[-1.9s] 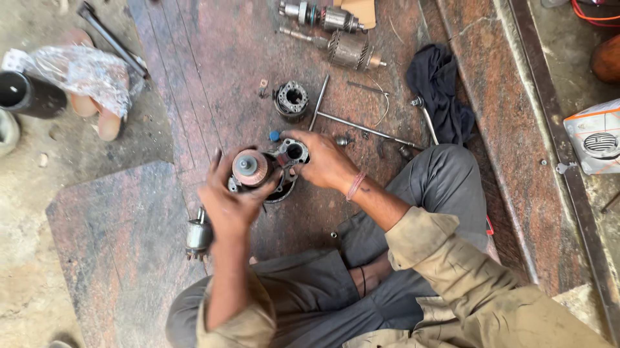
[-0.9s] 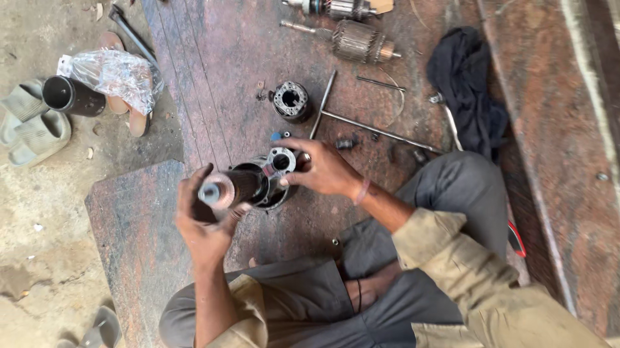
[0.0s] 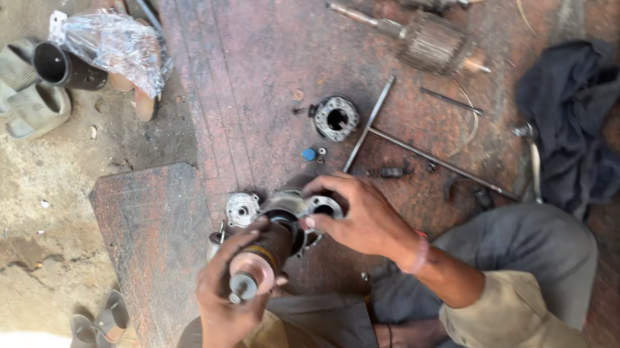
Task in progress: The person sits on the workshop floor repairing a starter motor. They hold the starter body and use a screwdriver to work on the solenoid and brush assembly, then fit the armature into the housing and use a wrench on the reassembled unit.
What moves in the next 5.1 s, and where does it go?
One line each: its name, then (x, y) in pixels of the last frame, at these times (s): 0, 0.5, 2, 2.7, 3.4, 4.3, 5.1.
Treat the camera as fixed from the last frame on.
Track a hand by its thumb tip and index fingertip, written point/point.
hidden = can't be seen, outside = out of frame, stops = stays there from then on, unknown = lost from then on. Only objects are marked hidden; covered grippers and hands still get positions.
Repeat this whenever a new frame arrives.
armature with copper commutator: (260, 259) (288, 276) (272, 248) (274, 243) stops
aluminium starter drive housing: (298, 213) (302, 218) (324, 195) (334, 187) (333, 183) (328, 181) (329, 179)
left hand: (282, 275)/(255, 233) (286, 298)/(295, 263) (314, 244)/(277, 210) (316, 235)/(278, 199) (314, 233)/(275, 199) (320, 229)/(278, 195) (319, 230)/(276, 198)
right hand: (304, 224)/(307, 194) (319, 237)/(325, 211) (352, 193)/(341, 177) (356, 181)/(340, 167) (352, 174)/(341, 159) (347, 170)/(337, 157) (349, 167)/(339, 152)

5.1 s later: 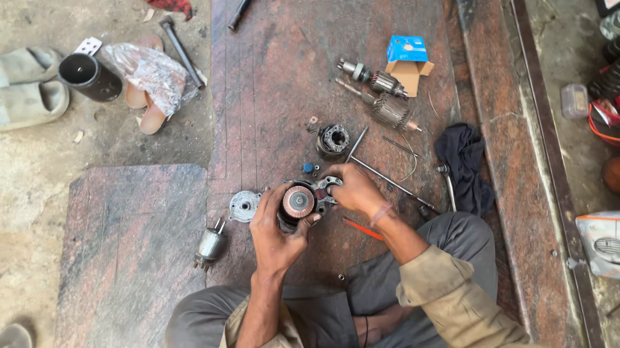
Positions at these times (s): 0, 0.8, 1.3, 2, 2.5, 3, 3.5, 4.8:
armature with copper commutator: (297, 202) (302, 203) (320, 207) stops
aluminium starter drive housing: (315, 196) (316, 201) (333, 207) stops
solenoid plunger with spring: hidden (367, 188) (367, 188) (367, 188) (367, 192) (370, 192) (362, 229) (360, 232)
dark cloth rag: (465, 166) (465, 166) (465, 166) (465, 166) (465, 166) (465, 166) (465, 166) (374, 221)
left hand: (317, 217)/(292, 185) (314, 228)/(283, 188) (324, 229)/(297, 187) (325, 221)/(290, 181) (324, 221)/(285, 179) (320, 219)/(269, 189) (362, 248)/(351, 233) (358, 247)/(363, 242)
right hand: (330, 190)/(322, 180) (331, 238)/(333, 227) (336, 258)/(334, 253) (354, 193)/(363, 161) (353, 190)/(364, 169) (353, 185)/(379, 166) (365, 232)/(380, 214) (376, 223)/(373, 211)

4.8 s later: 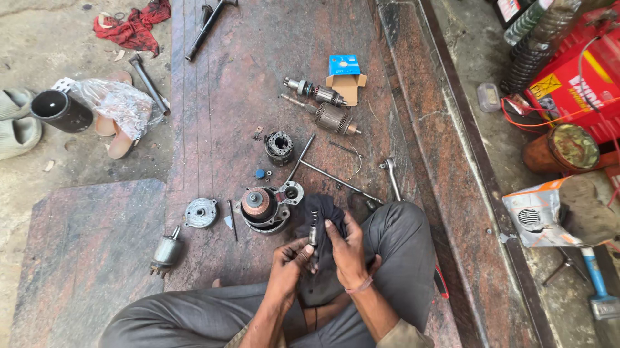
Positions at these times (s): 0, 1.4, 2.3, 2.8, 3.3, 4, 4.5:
dark cloth rag: (325, 220) (339, 220) (314, 225) (315, 223) (330, 220) (354, 190) (354, 190)
left hand: (312, 247)/(318, 242) (300, 241)/(301, 239) (304, 247)/(299, 243) (304, 249)/(299, 245) (297, 242)/(295, 238) (305, 245)/(306, 238) (308, 243)/(311, 239)
right hand: (325, 220)/(323, 211) (355, 209)/(341, 195) (322, 215)/(312, 208) (320, 217)/(313, 209) (337, 211)/(330, 199) (309, 234)/(307, 216) (310, 235)/(318, 210)

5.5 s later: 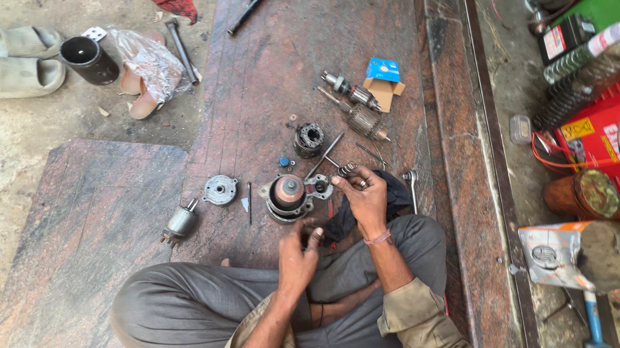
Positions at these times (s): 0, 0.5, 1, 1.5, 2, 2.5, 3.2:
solenoid plunger with spring: (344, 172) (331, 178) (324, 179) (328, 181) (321, 185) stops
dark cloth rag: (386, 196) (386, 196) (386, 196) (386, 196) (361, 197) (373, 197) (486, 221)
left hand: (319, 230)/(315, 220) (332, 239)/(326, 224) (337, 240)/(328, 225) (337, 240)/(329, 225) (335, 241)/(324, 227) (336, 253)/(322, 234) (198, 215)/(171, 197)
right hand: (335, 179)/(343, 179) (327, 183)/(339, 175) (324, 188)/(331, 174) (325, 189)/(333, 175) (341, 189)/(358, 171) (387, 183)/(391, 176) (475, 202)/(493, 198)

